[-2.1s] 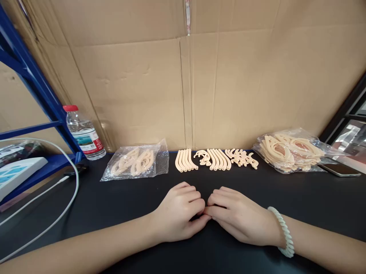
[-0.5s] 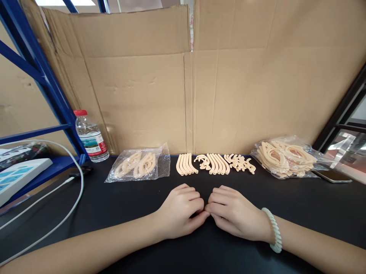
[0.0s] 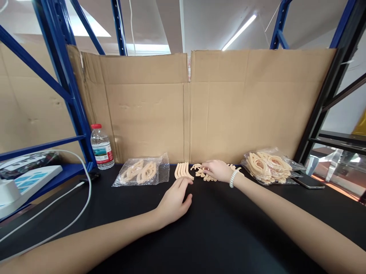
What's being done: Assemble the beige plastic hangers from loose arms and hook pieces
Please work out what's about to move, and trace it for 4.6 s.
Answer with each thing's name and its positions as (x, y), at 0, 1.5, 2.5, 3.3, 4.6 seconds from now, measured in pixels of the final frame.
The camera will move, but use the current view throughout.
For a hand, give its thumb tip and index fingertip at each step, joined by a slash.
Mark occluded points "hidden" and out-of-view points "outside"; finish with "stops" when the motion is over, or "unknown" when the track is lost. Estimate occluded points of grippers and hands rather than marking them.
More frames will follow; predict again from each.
beige plastic hanger arm: (176, 172) (173, 183) (188, 192) (187, 187) (185, 187)
beige plastic hanger hook: hidden (211, 189) (209, 181) (210, 182) (196, 182)
left hand: (188, 194)/(193, 185) (168, 189)/(170, 187) (198, 199)/(196, 198) (198, 195)/(192, 194) (203, 200)/(195, 197)
right hand: (203, 169)/(202, 170) (209, 185)/(208, 188) (205, 198)/(205, 200) (201, 197)/(203, 199) (220, 177)/(219, 181)

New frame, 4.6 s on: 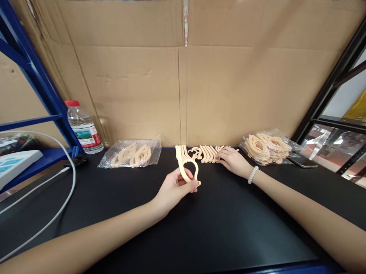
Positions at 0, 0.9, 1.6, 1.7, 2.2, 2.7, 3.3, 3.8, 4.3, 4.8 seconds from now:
beige plastic hanger arm: (217, 154) (218, 150) (214, 151) (214, 151) (226, 150) (222, 154) (205, 159) (210, 163) (221, 169) (215, 168)
right hand: (219, 159)/(217, 163) (220, 154)/(218, 154) (213, 163)/(206, 162) (213, 162)/(207, 161) (232, 148)/(222, 146) (224, 150)/(222, 150) (209, 174)/(205, 165) (205, 181)/(210, 178) (206, 174)/(207, 176) (203, 181)/(201, 172)

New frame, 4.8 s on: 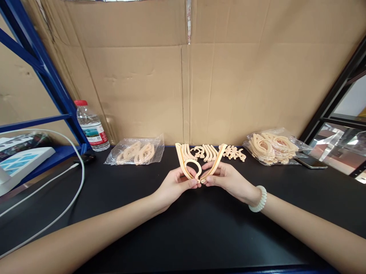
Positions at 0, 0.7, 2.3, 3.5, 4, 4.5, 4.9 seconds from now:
beige plastic hanger arm: (183, 166) (187, 171) (188, 178) (192, 180) (192, 180) (192, 180) (188, 173)
beige plastic hanger hook: (197, 164) (196, 174) (208, 166) (208, 166) (208, 166) (208, 166) (200, 160)
beige plastic hanger arm: (216, 166) (211, 171) (221, 179) (221, 179) (221, 179) (221, 179) (213, 174)
left hand: (201, 182)/(197, 178) (201, 189)/(196, 186) (182, 174)/(181, 177) (188, 182)/(189, 184) (188, 182)/(190, 184) (187, 181)/(190, 184) (183, 174)/(186, 177)
right hand: (204, 179)/(202, 170) (200, 187)/(202, 184) (233, 196)/(223, 190) unknown

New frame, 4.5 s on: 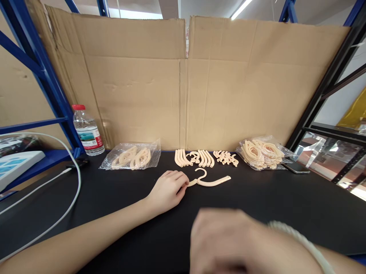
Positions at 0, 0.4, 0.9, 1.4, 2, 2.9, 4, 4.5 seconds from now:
beige plastic hanger arm: (188, 184) (185, 178) (187, 177) (188, 178) (187, 178) (186, 179) (174, 174) (174, 174)
beige plastic hanger hook: (202, 170) (196, 165) (198, 165) stops
beige plastic hanger arm: (214, 183) (208, 178) (210, 177) (212, 179) (216, 178) (217, 178) (214, 178) (214, 178)
beige plastic hanger hook: hidden hidden hidden hidden hidden hidden (195, 155) (200, 140)
left hand: (183, 185)/(186, 188) (180, 178)/(182, 182) (181, 177)/(186, 180) (182, 179)/(187, 181) (173, 173)/(180, 168) (172, 169)/(176, 165) (181, 161)/(179, 157) (178, 162)/(176, 157)
right hand: outside (207, 180)/(207, 183) (213, 177)/(208, 178) (216, 180)/(216, 182) (222, 164)/(221, 168) (226, 173)/(226, 172) (195, 162)/(197, 161) (202, 146)/(201, 145)

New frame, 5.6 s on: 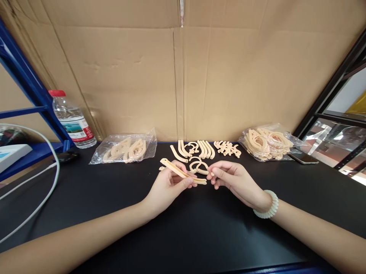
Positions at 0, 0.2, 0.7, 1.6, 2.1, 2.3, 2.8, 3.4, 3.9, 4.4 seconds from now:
beige plastic hanger arm: (181, 173) (180, 175) (181, 178) (183, 181) (183, 174) (185, 173) (182, 168) (179, 166) stops
beige plastic hanger hook: (201, 164) (218, 159) (215, 160) (212, 162) (209, 161) (206, 165) (201, 162) (197, 160) stops
beige plastic hanger arm: (212, 149) (212, 149) (212, 149) (212, 149) (212, 149) (212, 149) (212, 149) (210, 149) (212, 149) (218, 138)
left hand: (196, 178)/(186, 174) (197, 182)/(187, 176) (196, 183)/(190, 181) (202, 189)/(194, 187) (200, 181)/(189, 176) (206, 192)/(196, 183) (203, 186)/(196, 184) (201, 184)/(196, 180) stops
right hand: (213, 169)/(209, 172) (211, 175)/(211, 167) (209, 179)/(208, 180) (205, 180)/(210, 184) (205, 179)/(209, 187) (202, 186)/(204, 186) (221, 152)/(217, 147) (215, 157)/(211, 158) (216, 157)/(213, 159) (220, 144)/(216, 147)

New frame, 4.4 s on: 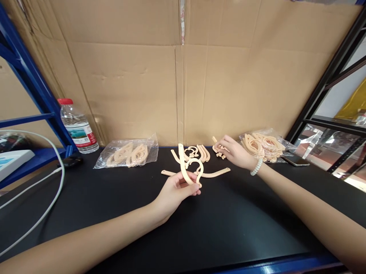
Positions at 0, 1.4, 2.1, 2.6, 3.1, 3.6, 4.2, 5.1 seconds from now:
beige plastic hanger arm: (183, 167) (182, 170) (182, 171) (182, 169) (173, 161) (181, 179) (186, 181) (186, 177)
beige plastic hanger hook: (199, 163) (196, 170) (195, 171) (196, 165) (187, 153) (200, 162) stops
beige plastic hanger arm: (216, 142) (211, 164) (208, 168) (206, 163) (216, 171) (215, 182) (215, 181) (215, 176)
left hand: (204, 185)/(198, 181) (204, 187)/(200, 186) (203, 189)/(198, 187) (205, 185)/(199, 183) (194, 171)/(188, 172) (176, 163)/(169, 162) (185, 184)/(190, 181) (181, 178)/(189, 178)
right hand: (219, 148)/(215, 151) (205, 182)/(202, 179) (202, 187)/(202, 186) (202, 187)/(206, 186) (216, 174)/(217, 171) (223, 180)/(225, 180) (225, 179)/(228, 180) (225, 172)/(222, 172)

